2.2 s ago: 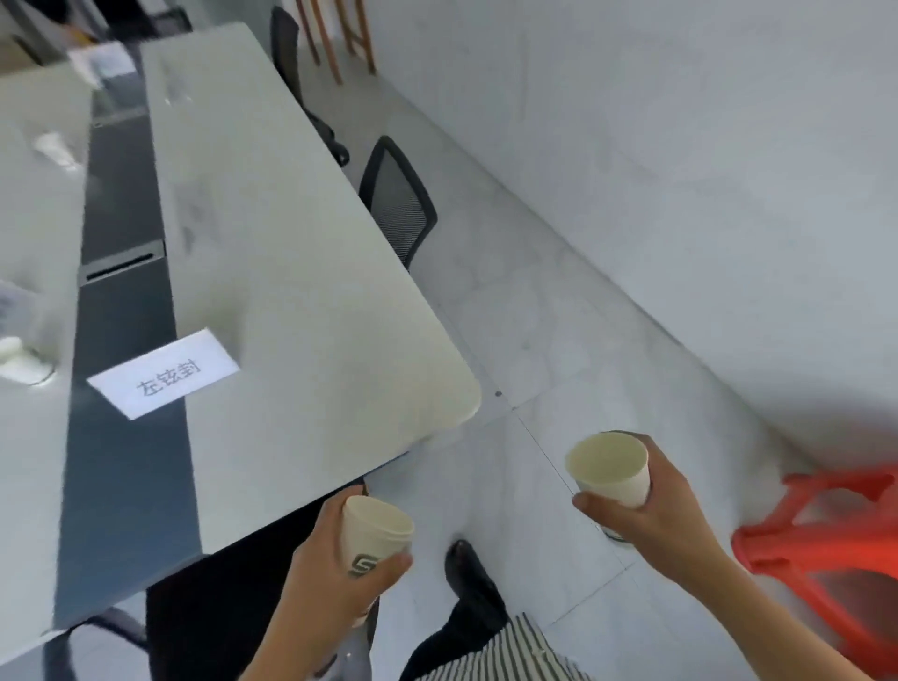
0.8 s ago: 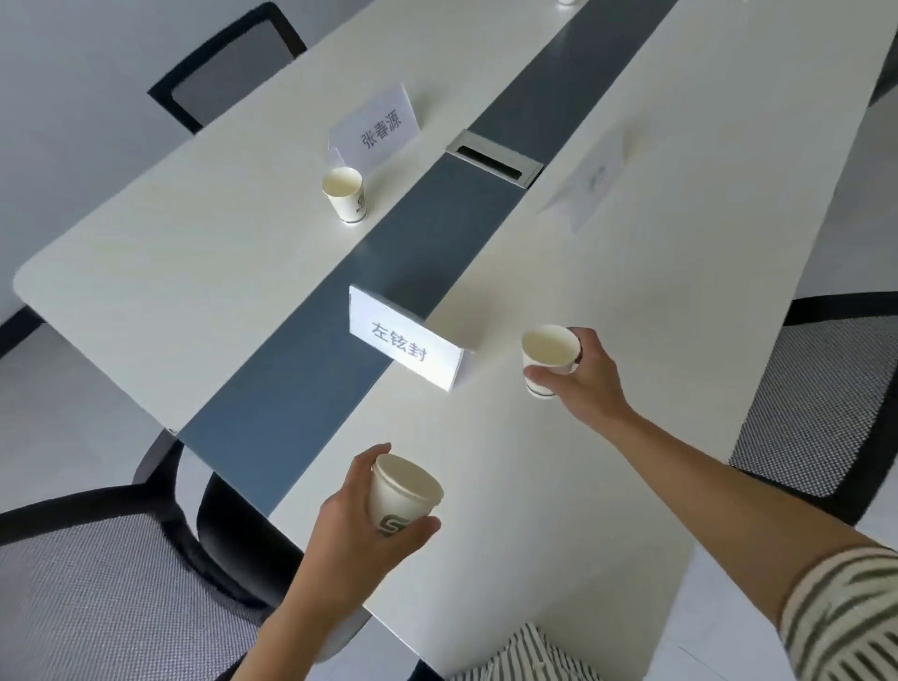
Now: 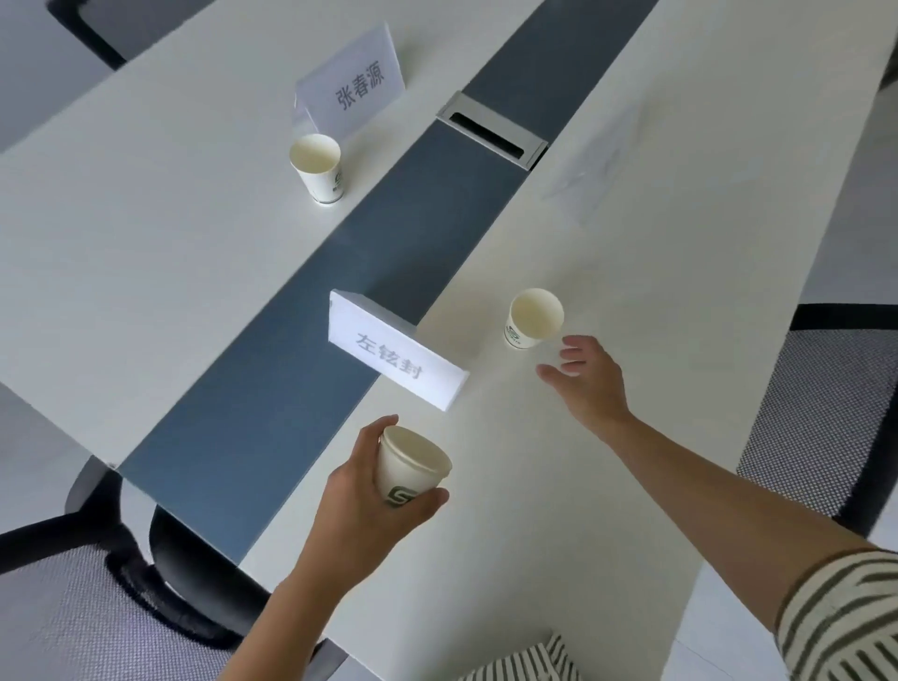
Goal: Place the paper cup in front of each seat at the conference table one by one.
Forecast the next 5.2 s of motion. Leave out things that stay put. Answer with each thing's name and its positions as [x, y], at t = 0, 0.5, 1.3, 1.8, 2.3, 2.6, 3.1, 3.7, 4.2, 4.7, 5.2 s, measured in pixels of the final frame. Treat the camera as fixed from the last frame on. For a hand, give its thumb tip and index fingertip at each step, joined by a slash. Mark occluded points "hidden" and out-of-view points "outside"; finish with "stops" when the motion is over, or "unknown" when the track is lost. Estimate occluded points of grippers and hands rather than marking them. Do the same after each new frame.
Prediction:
white paper cup with green logo: hidden hidden hidden hidden hidden hidden hidden outside outside outside [613, 64]
white paper cup with green logo: [411, 468] outside outside outside outside outside outside outside outside [840, 41] [767, 91]
left hand: [445, 496]/[402, 421] outside/[620, 633] outside outside outside outside outside outside outside [858, 29]/[804, 29] [783, 73]/[728, 91]
right hand: [537, 368]/[560, 345] [682, 658]/[688, 670] outside outside outside outside outside outside outside outside [625, 81]/[601, 56]

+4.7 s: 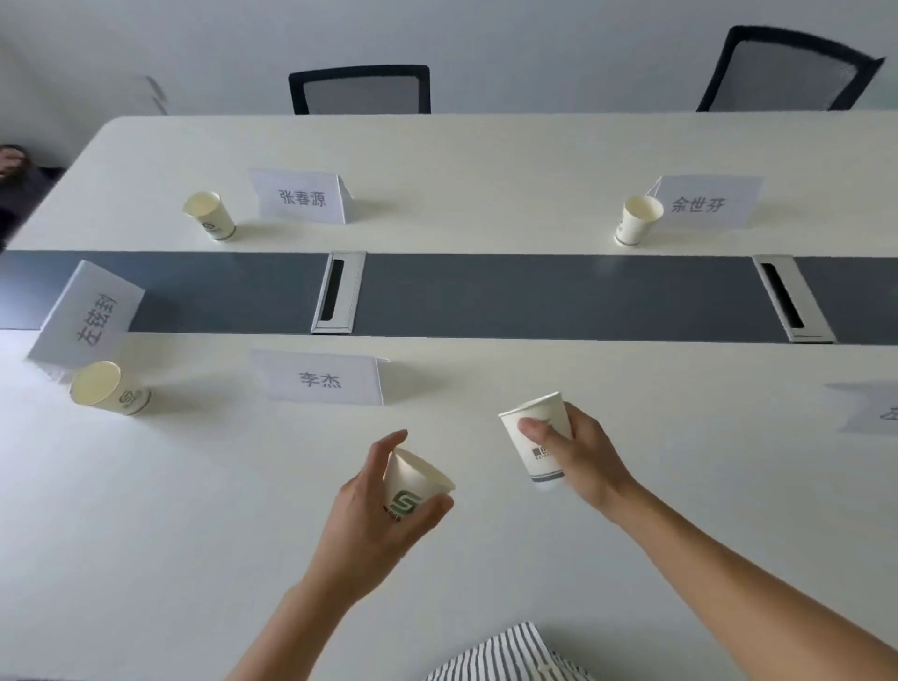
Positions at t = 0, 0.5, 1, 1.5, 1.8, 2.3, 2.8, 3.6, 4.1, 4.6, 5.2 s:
white paper cup with green logo: [540, 438] [432, 330] stops
white paper cup with green logo: [411, 486] [346, 448] [379, 428] [527, 513] outside outside hidden hidden hidden outside outside
left hand: [446, 502]/[411, 436] [375, 453]/[345, 414] [392, 442]/[370, 397] [543, 564]/[522, 473] outside outside outside outside outside outside outside
right hand: [527, 423]/[524, 423] [412, 345]/[436, 314] [455, 367]/[476, 332] [551, 523]/[553, 462] outside/[745, 648] outside unknown

